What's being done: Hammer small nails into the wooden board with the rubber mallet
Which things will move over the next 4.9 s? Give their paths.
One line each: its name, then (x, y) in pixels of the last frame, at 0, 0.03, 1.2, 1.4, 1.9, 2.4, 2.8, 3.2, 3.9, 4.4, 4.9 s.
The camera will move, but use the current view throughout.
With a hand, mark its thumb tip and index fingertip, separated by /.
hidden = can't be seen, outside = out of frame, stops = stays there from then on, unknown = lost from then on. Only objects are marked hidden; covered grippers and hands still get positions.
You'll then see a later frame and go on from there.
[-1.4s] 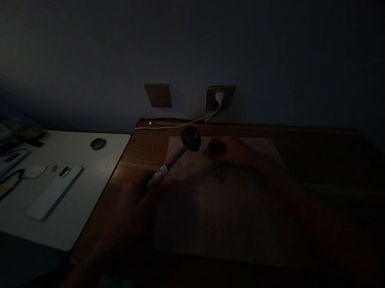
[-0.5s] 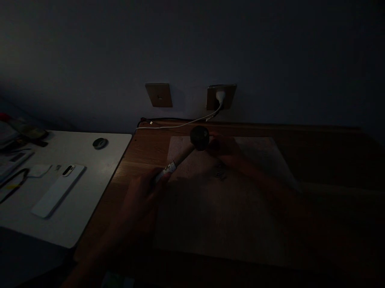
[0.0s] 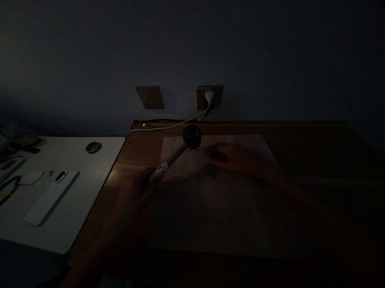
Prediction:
rubber mallet with wooden handle: (176, 155) (175, 155) (178, 155) (184, 153) (188, 154) (187, 154) (184, 154) (183, 154) (186, 155) (196, 154) (193, 153)
small metal nail: hidden hidden hidden hidden hidden hidden (213, 156) (211, 148) (214, 146) stops
left hand: (164, 174)/(160, 179) (163, 173)/(159, 180) (165, 174)/(162, 179) (171, 171)/(168, 177) (175, 171)/(172, 174) (175, 172)/(170, 176) (172, 171)/(169, 175) (171, 172)/(169, 176) (175, 171)/(172, 176) (183, 170)/(180, 172) (182, 171)/(178, 176)
right hand: (212, 162)/(206, 158) (212, 163)/(205, 159) (207, 150)/(198, 142) (203, 148)/(199, 142) (218, 156)/(213, 148) (213, 174)/(209, 176) (217, 160)/(212, 161) (216, 148)/(210, 148) (215, 148)/(211, 144) (224, 156)/(219, 149) (227, 158)/(224, 158)

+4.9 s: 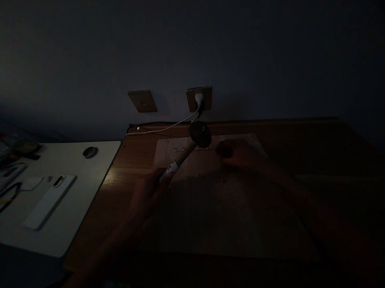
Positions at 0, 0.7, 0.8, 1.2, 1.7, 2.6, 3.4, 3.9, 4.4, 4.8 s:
rubber mallet with wooden handle: (184, 155) (179, 149) (184, 152) (197, 151) (192, 152) (188, 154) (197, 149) (203, 143) (191, 146) (195, 146)
small metal nail: (223, 180) (223, 180) hidden hidden hidden (227, 146) stops
left hand: (172, 173)/(170, 178) (173, 172)/(170, 175) (174, 173)/(171, 174) (185, 168)/(180, 168) (181, 168)/(176, 169) (179, 171)/(176, 174) (188, 164)/(184, 166) (192, 158)/(186, 158) (181, 162)/(177, 163) (184, 162)/(181, 163)
right hand: (220, 159)/(216, 159) (217, 149)/(215, 148) (217, 149)/(214, 145) (218, 149)/(219, 143) (221, 182)/(212, 176) (227, 146)/(223, 139) (225, 147)/(225, 142) (239, 152)/(236, 152) (220, 169)/(213, 173) (242, 147)/(236, 147)

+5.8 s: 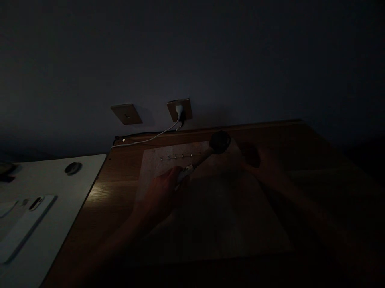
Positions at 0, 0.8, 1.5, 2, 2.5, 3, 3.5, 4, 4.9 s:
rubber mallet with wooden handle: (200, 160) (190, 208) stops
square wooden board: (194, 195) (192, 196) (286, 190) (293, 191) (200, 199) (179, 197) stops
small metal nail: (162, 158) (162, 158) (162, 158) (162, 158) (162, 158) (147, 160) hidden hidden hidden
small metal nail: (220, 152) (221, 154) (221, 154) (221, 154) (221, 154) (207, 154) hidden hidden hidden
left hand: (184, 179)/(183, 177) (147, 214)/(147, 196) (240, 224)/(237, 195) (245, 229)/(255, 205) (136, 232)/(152, 215) (148, 167)/(153, 160) (156, 157)/(161, 154) (161, 154)/(158, 156) (167, 158)/(169, 158)
right hand: (236, 160)/(238, 146) (253, 221)/(250, 203) unknown

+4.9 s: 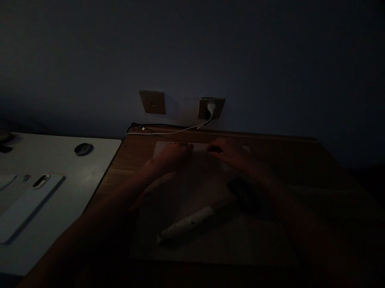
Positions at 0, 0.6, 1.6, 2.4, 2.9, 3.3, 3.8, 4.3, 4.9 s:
rubber mallet with wooden handle: (214, 209) (214, 209) (214, 209) (215, 206) (261, 232) (281, 223) (273, 221) stops
left hand: (188, 154)/(189, 155) (194, 151)/(195, 155) (206, 159)/(205, 167) (186, 229)/(194, 215) (232, 235)/(236, 226) (228, 205)/(225, 204) (231, 158)/(237, 157) stops
right hand: (211, 153)/(205, 153) (212, 149)/(207, 149) (217, 165)/(208, 162) (241, 245)/(236, 234) (252, 234)/(245, 239) (272, 225)/(267, 221) (265, 224)/(263, 212) stops

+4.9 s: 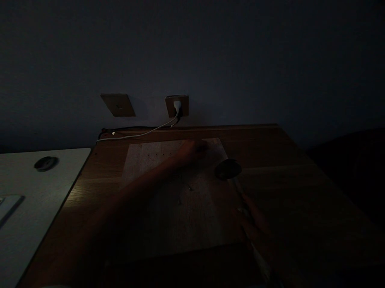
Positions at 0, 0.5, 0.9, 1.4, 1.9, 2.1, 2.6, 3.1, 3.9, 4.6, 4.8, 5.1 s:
rubber mallet with wooden handle: (242, 202) (236, 167) (230, 169) (229, 172) (230, 172) (230, 172) (230, 172) (230, 173) (215, 170) (211, 175) (212, 174) (216, 175)
small metal nail: hidden hidden hidden hidden hidden hidden (201, 164) (198, 148) (197, 147) (195, 148) (195, 148) (196, 151)
left hand: (202, 152)/(207, 150) (203, 152)/(209, 145) (202, 152)/(209, 142) (204, 152)/(209, 143) (201, 160)/(206, 146) (190, 192)/(198, 188) (198, 175)/(202, 175) (192, 152)/(198, 149) (193, 151)/(200, 143) (195, 151)/(199, 141) (191, 150)/(197, 142) (182, 181)/(189, 181)
right hand: (231, 205)/(234, 194) (223, 159)/(224, 160) (220, 165)/(220, 163) (219, 167)/(217, 164) (220, 166)/(219, 165) (220, 166)/(221, 168) (221, 166)/(221, 165) (220, 166)/(219, 165) (205, 167)/(209, 169) (203, 169)/(205, 173) stops

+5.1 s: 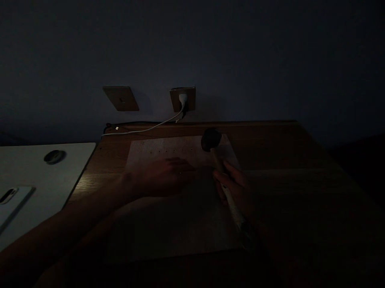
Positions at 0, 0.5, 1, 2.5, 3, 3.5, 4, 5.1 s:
rubber mallet with wooden handle: (223, 178) (227, 180) (227, 179) (208, 177) (209, 177) (210, 176) (211, 177) (203, 175)
small metal nail: hidden (196, 152) (194, 146) (187, 145) (186, 151) hidden hidden hidden
small metal nail: hidden hidden hidden hidden (183, 169) (186, 146) stops
left hand: (185, 181)/(193, 181) (190, 156)/(196, 155) (190, 149)/(194, 147) (183, 150)/(190, 141) (177, 176)/(181, 177) (180, 150)/(185, 147) (179, 150)/(183, 148) (177, 151)/(183, 148)
right hand: (212, 170)/(212, 173) (216, 171)/(217, 176) (217, 171)/(214, 170) (197, 173)/(198, 174) (197, 172)/(199, 164) (199, 171)/(200, 167) (198, 172)/(199, 165) (193, 170)/(194, 173)

